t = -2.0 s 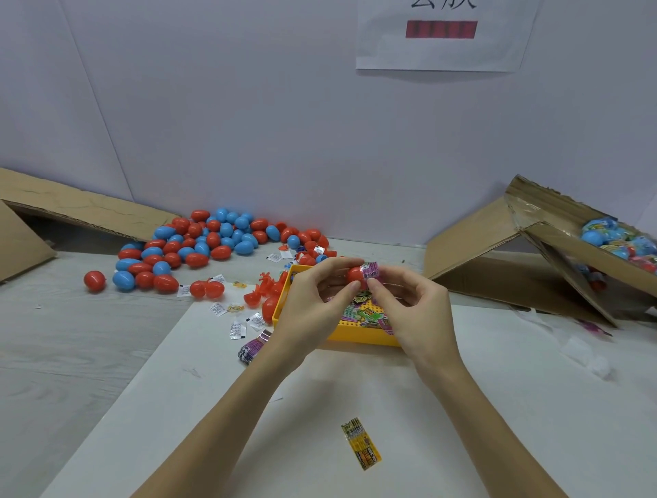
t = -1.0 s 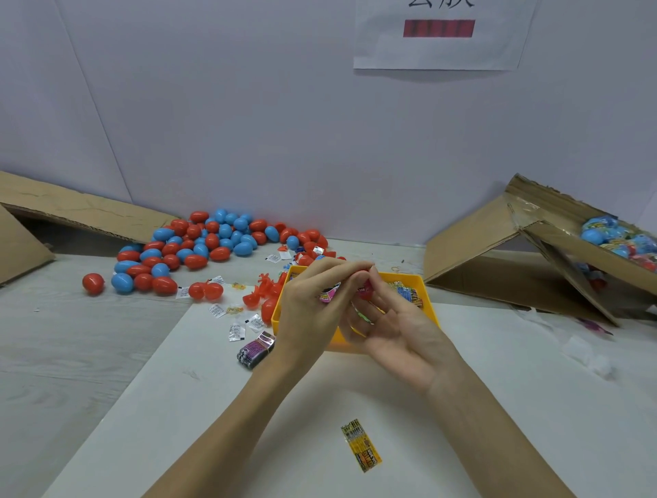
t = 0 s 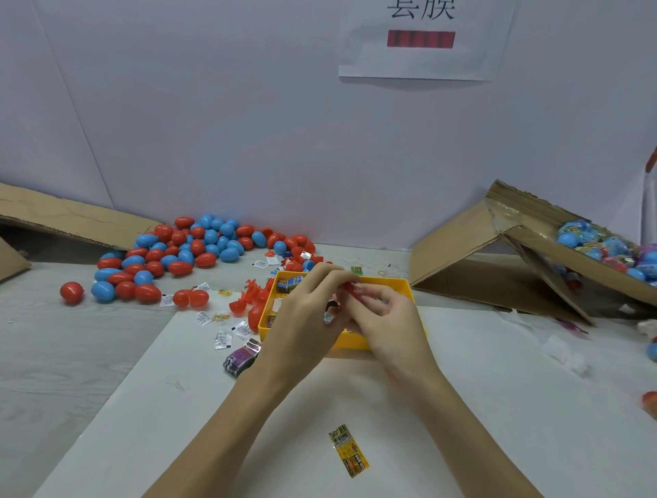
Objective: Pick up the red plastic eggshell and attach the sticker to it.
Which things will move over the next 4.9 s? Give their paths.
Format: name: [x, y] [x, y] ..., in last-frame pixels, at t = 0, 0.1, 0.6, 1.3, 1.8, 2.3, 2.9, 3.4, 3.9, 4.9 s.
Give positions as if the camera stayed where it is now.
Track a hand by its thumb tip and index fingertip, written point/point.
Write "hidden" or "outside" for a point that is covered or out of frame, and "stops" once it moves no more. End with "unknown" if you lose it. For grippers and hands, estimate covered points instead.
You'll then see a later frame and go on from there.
red plastic egg: [349, 290] [361, 277] [553, 223] stops
red plastic egg: hidden hidden hidden hidden [271, 252] [347, 289] [302, 275] [311, 280] [315, 294] [324, 300]
left hand: [349, 305]/[354, 274] [355, 303]/[347, 264] [333, 313]/[330, 302] [214, 265]/[211, 254] [283, 254]/[273, 239] [338, 276]/[346, 286] [305, 269]/[303, 260] [316, 273]/[314, 261] [340, 290]/[337, 288] [344, 294]/[347, 290]
right hand: [342, 286]/[347, 282] [360, 270]/[356, 280] [412, 257]/[397, 259] [385, 280]/[371, 278] [385, 280]/[370, 278] [349, 289]/[348, 276] [343, 308]/[332, 309] [359, 303]/[351, 289] [364, 294]/[355, 287] [356, 298]/[355, 304]

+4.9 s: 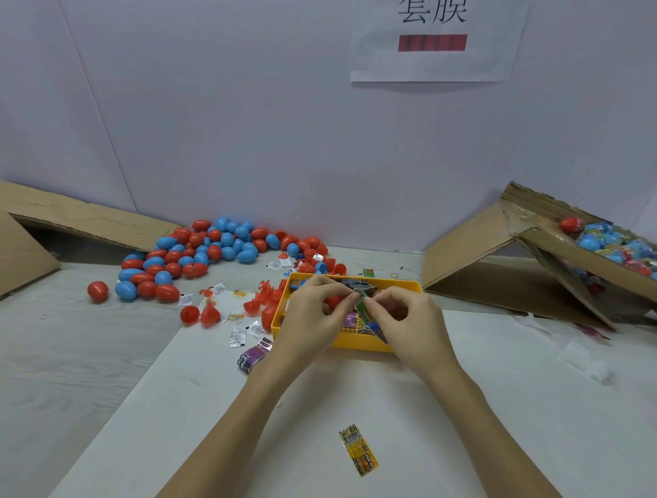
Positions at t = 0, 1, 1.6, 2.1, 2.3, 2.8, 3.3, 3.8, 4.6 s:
red plastic egg: [336, 301] [335, 301] [341, 293] [356, 293] [354, 293] [357, 296] [359, 293] [360, 286] [366, 278]
green sticker sleeve: [362, 306] [363, 298] [376, 294] [374, 294] [373, 294] [368, 296] [367, 283] [369, 280] [372, 290]
left hand: [356, 295]/[358, 292] [359, 302]/[357, 297] [345, 292]/[350, 273] [355, 286]/[353, 277] [353, 287]/[351, 279] [358, 290]/[361, 281] [362, 292]/[364, 276] [362, 287]/[361, 274] [367, 290]/[368, 258]
right hand: [367, 299]/[366, 305] [373, 300]/[370, 298] [385, 288]/[385, 290] [381, 289]/[378, 295] [386, 288]/[379, 295] [377, 290]/[370, 296] [377, 290]/[375, 278] [375, 288]/[375, 278] [377, 275]/[359, 279]

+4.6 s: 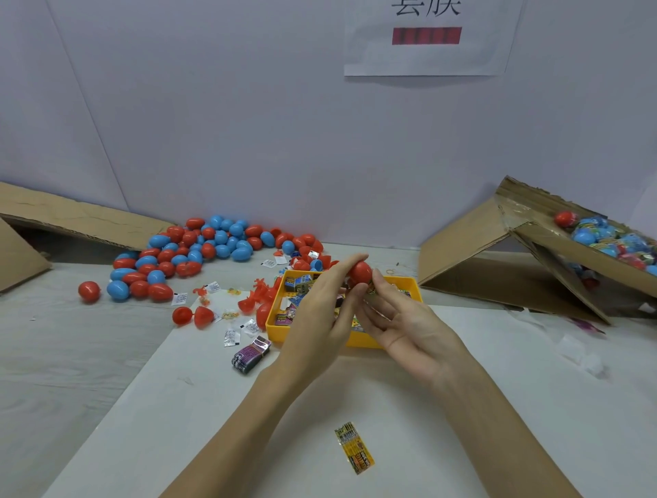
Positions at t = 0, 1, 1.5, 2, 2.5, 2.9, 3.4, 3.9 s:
red plastic egg: [360, 274] [365, 285] [588, 176] hidden hidden hidden hidden hidden
green sticker sleeve: [366, 286] [365, 290] [593, 178] hidden hidden hidden hidden hidden
red plastic egg: hidden hidden hidden hidden hidden hidden [341, 280] [354, 290]
left hand: [362, 286]/[362, 254] [349, 285]/[362, 261] [358, 287]/[363, 284] [318, 280]/[319, 276] [189, 260]/[166, 258] [209, 269]/[201, 265] [344, 284]/[336, 270] [350, 302]/[355, 272]
right hand: [372, 271]/[354, 275] [366, 273]/[352, 274] [552, 175]/[486, 190] [390, 274]/[370, 277] [394, 274]/[375, 276] [394, 275]/[375, 276] [377, 280]/[365, 270] [367, 279]/[356, 287]

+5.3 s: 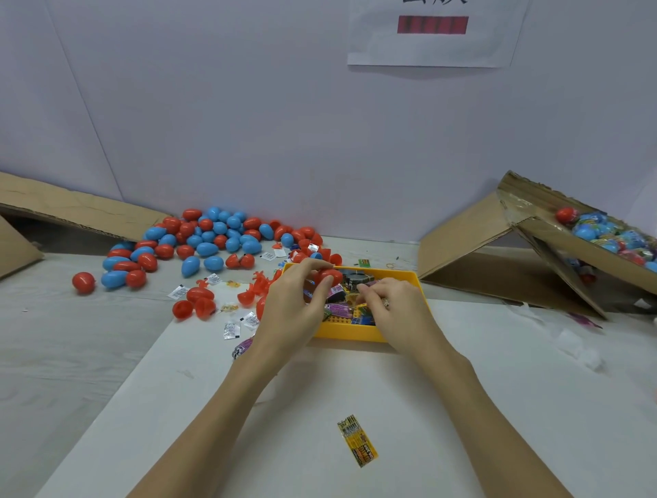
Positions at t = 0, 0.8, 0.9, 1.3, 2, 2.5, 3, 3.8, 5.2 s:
red plastic egg: [330, 277] [318, 275] [320, 274] [324, 275] [337, 293] [340, 273] [342, 263] [352, 285] [350, 281]
yellow sticker sleeve: hidden [380, 293] [385, 292] [399, 282] [365, 284] [357, 286] [362, 291] [374, 286] [360, 282]
left hand: [332, 276]/[332, 264] [328, 287]/[335, 278] [329, 287]/[336, 276] [338, 288]/[342, 280] [370, 295]/[365, 289] [356, 289]/[354, 282] [351, 288]/[358, 266] [356, 290]/[350, 268] [355, 294]/[348, 268]
right hand: [362, 285]/[359, 303] [387, 279]/[379, 291] [397, 269]/[382, 287] [409, 272]/[395, 274] [372, 281]/[367, 271] [396, 261]/[365, 288] [372, 297]/[363, 286] [380, 277]/[380, 275] [368, 277]/[368, 271]

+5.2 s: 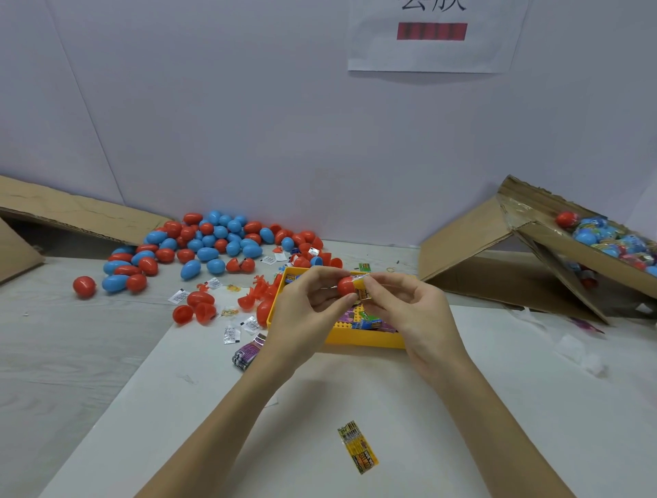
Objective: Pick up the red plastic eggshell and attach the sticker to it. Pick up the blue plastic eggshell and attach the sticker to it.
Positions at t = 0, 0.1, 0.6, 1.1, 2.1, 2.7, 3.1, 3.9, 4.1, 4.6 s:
red plastic egg: [350, 285] [352, 286] [351, 284] [349, 275] [355, 286] [359, 286] [424, 266] [575, 221] stops
yellow sticker sleeve: [360, 286] [364, 282] [361, 276] [359, 280] [356, 292] [366, 284] [430, 265] [575, 222] stops
blue plastic egg: [216, 267] [216, 267] [216, 267] [216, 267] [216, 267] [216, 267] [216, 267] [262, 265] [275, 265] [308, 264]
left hand: [356, 298]/[348, 272] [356, 299]/[352, 273] [353, 295]/[351, 268] [353, 289]/[350, 254] [343, 280]/[351, 263] [348, 296]/[353, 273] [342, 296]/[343, 292] [251, 251]/[242, 245] [214, 270]/[218, 261] [302, 254]/[304, 249]
right hand: [369, 281]/[369, 276] [367, 286]/[370, 275] [364, 288]/[369, 270] [366, 282]/[362, 274] [355, 277]/[338, 280] [365, 285]/[363, 278] [531, 191]/[492, 197] [403, 279]/[386, 276] stops

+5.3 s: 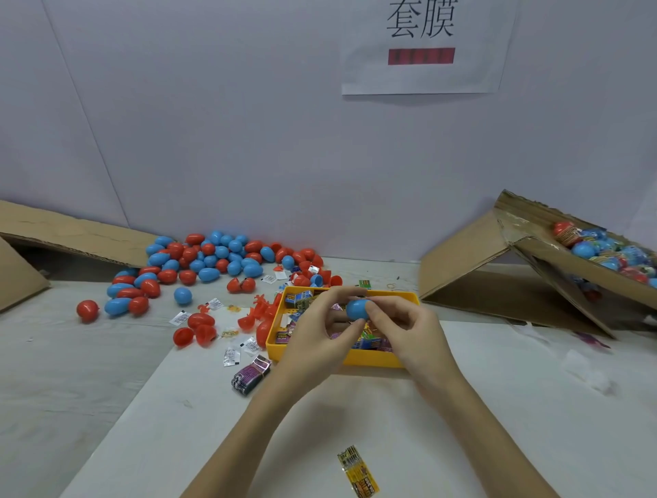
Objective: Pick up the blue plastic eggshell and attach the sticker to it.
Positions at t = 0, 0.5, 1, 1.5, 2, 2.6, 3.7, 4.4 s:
blue plastic egg: [357, 309] [360, 311] [317, 296] [321, 298] [327, 302] [351, 309] [350, 305] [354, 298]
green sticker sleeve: hidden hidden hidden [355, 313] [365, 325] [376, 308] [364, 293] [370, 302]
left hand: [363, 319]/[367, 293] [369, 321]/[361, 292] [323, 294]/[317, 279] [326, 297]/[319, 281] [336, 303]/[328, 285] [356, 317]/[350, 293] [353, 311]/[343, 278] [356, 308]/[357, 272]
right hand: [371, 304]/[365, 297] [372, 304]/[370, 297] [339, 331]/[332, 331] [359, 324]/[362, 304] [370, 313]/[368, 308] [382, 298]/[377, 305] [366, 305]/[368, 293] [381, 287]/[360, 298]

